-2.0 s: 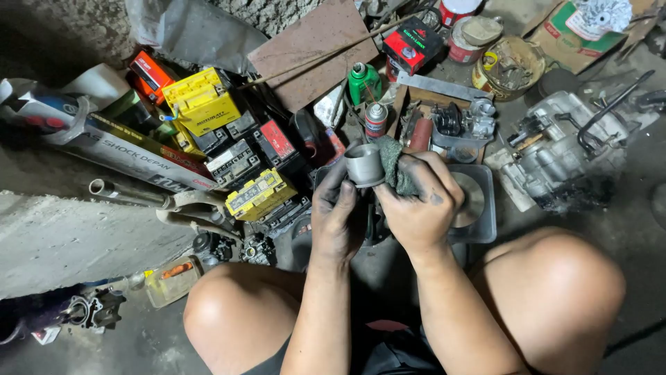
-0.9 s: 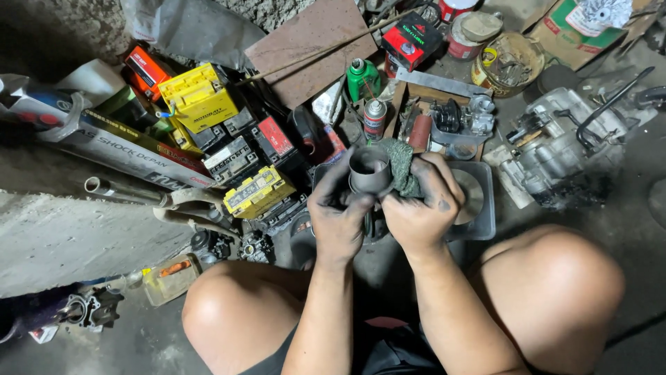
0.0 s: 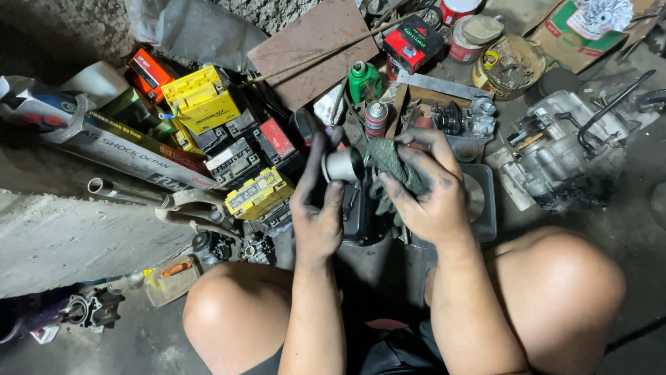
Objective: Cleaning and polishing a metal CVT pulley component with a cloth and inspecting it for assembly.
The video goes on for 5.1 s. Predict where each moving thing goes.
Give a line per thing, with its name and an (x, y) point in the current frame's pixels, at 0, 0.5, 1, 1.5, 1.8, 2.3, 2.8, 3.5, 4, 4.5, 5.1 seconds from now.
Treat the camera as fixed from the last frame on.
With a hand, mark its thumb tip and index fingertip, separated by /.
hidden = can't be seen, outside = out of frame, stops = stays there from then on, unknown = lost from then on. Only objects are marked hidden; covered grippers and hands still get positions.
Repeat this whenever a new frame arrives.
flanged metal sleeve: (342, 166) (364, 179) (361, 184) (356, 189) (365, 193) (373, 188) (371, 192) (349, 201) (326, 179) (350, 180) (345, 164)
dark green cloth: (393, 167) (393, 203) (394, 176) (399, 186) (394, 199) (398, 193) (398, 193) (409, 183) (394, 186) (376, 201) (373, 209)
left hand: (343, 181)/(320, 136) (364, 200)/(352, 156) (353, 187)/(353, 168) (341, 172)/(355, 179) (362, 198)/(356, 166) (370, 205)/(358, 165) (371, 214)/(360, 168) (309, 206)/(358, 175) (290, 192)/(326, 158) (331, 204)/(340, 157) (361, 185)/(324, 157)
right hand: (383, 171)/(392, 156) (377, 215)/(369, 201) (396, 197)/(377, 203) (389, 186)/(393, 154) (364, 234)/(362, 170) (374, 215)/(385, 176) (372, 214)/(392, 178) (389, 178)/(404, 171) (405, 170)/(405, 148) (375, 191)/(379, 173) (368, 203)/(368, 191)

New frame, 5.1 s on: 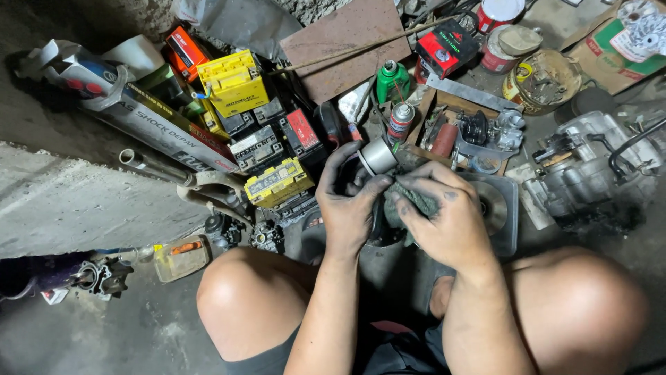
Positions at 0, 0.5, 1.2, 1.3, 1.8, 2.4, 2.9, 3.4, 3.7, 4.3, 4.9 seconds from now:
flanged metal sleeve: (377, 158) (396, 180) (366, 174) (357, 170) (354, 163) (348, 183) (389, 173) (422, 183) (417, 178) (419, 184) (424, 192)
dark green cloth: (410, 203) (421, 183) (417, 199) (413, 218) (403, 189) (403, 226) stops
left hand: (391, 181)/(355, 150) (409, 207)/(387, 159) (339, 188)/(349, 145) (330, 184)/(341, 138) (333, 179)/(338, 141) (308, 187)/(343, 149) (384, 187)/(373, 147) (361, 162)/(348, 146) (364, 169)/(374, 146) (434, 202)/(417, 163) (387, 165)/(393, 171)
right hand: (396, 199)/(397, 188) (410, 184)/(410, 173) (423, 180)/(425, 178) (416, 192)/(423, 186) (406, 199)/(411, 197) (420, 162)/(422, 174) (378, 196)/(390, 151) (439, 186)/(413, 144) (440, 177)/(410, 145) (441, 176)/(421, 155) (449, 174)/(428, 168)

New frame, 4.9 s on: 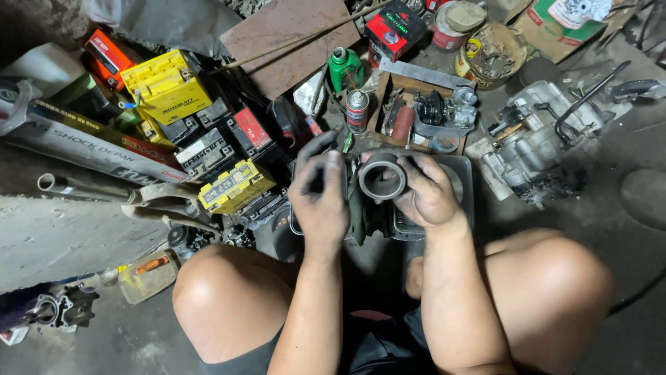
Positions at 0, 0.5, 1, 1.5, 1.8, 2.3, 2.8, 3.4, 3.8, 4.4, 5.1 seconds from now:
flanged metal sleeve: (382, 179) (391, 183) (378, 166) (363, 177) (362, 175) (366, 169) (378, 181) (392, 178) (455, 181) (454, 190) (442, 188)
left hand: (337, 156)/(345, 162) (389, 179)/(395, 163) (364, 186)/(332, 136) (366, 205)/(347, 156) (373, 207)/(347, 153) (377, 197)/(343, 142) (388, 205)/(364, 155) (358, 162)/(373, 148) (439, 204)/(440, 174) (425, 195)/(421, 174) (324, 168)/(314, 167)
right hand: (405, 158)/(383, 154) (409, 158)/(392, 154) (399, 175)/(388, 142) (358, 186)/(366, 155) (380, 147)/(378, 153) (411, 128)/(380, 135) (399, 143)/(379, 159) (405, 150)/(384, 153) (442, 186)/(454, 164) (443, 201)/(453, 178) (378, 176)/(383, 160)

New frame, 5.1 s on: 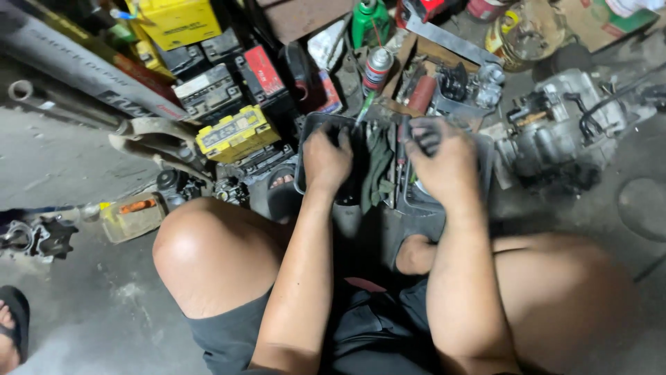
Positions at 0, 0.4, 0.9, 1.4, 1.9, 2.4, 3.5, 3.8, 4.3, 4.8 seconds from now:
green-handled toothbrush: (362, 112) (363, 108) (368, 110) (384, 104) (384, 107) (373, 111) (372, 139) (355, 150) (362, 163) (386, 190)
left hand: (347, 127)/(335, 125) (325, 144)/(327, 150) (329, 150)/(336, 139) (339, 156)/(339, 144) (337, 164)/(337, 163) (330, 165)/(334, 167) (333, 165)/(336, 170) (335, 166)/(336, 168) (335, 167)/(334, 165) (340, 172)/(335, 168)
right hand: (405, 145)/(414, 129) (350, 126)/(375, 110) (370, 122)/(385, 101) (395, 109)/(398, 74) (395, 111)/(400, 74) (381, 113)/(384, 83) (375, 141)/(384, 133) (376, 153)/(382, 142) (395, 149)/(404, 140) (422, 153)/(425, 143)

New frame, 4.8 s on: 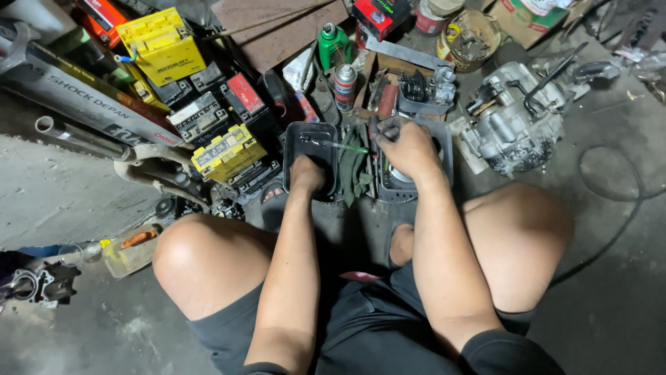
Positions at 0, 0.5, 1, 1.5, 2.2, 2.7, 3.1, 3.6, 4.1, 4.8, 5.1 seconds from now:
dark green cloth: (354, 165) (354, 165) (354, 165) (354, 165) (354, 165) (354, 165) (352, 147) (358, 165) (362, 149) stops
green-handled toothbrush: (336, 146) (376, 181) (388, 202) (369, 172) (342, 138) (314, 150) (314, 150) (314, 150) (314, 150) hidden hidden
small dark metal parts: hidden hidden hidden hidden (310, 147) (301, 139) (307, 139) (319, 137) (335, 136) (334, 127) (334, 127)
left hand: (317, 171)/(313, 169) (319, 160)/(313, 163) (329, 159)/(327, 164) (316, 147)/(313, 159) (320, 149)/(319, 153) (308, 135)/(312, 135) (319, 133)/(320, 130) (333, 132)/(331, 131) (348, 131)/(345, 127) (347, 124)/(345, 122) (347, 123)/(346, 121)
right hand: (380, 137)/(382, 130) (399, 149)/(399, 141) (397, 159)/(397, 149) (374, 161)/(376, 155) (360, 159)/(372, 137) (346, 179)/(351, 164) (344, 164)/(351, 166) (369, 150)/(376, 147) (369, 123)/(372, 120) (364, 130)/(365, 110) (377, 126)/(360, 111)

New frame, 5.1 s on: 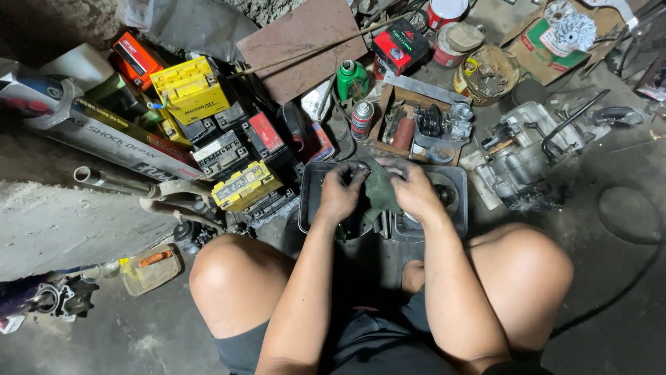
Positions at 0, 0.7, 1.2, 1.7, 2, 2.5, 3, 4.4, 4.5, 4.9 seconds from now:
right hand: (394, 178)/(378, 162) (375, 178)/(378, 167) (381, 170)/(379, 170) (378, 172)/(377, 165) (379, 173)/(377, 163) (380, 169)/(378, 163) (381, 173)/(382, 159) (392, 164)/(392, 163) (387, 166)/(382, 163) (381, 176)/(379, 166)

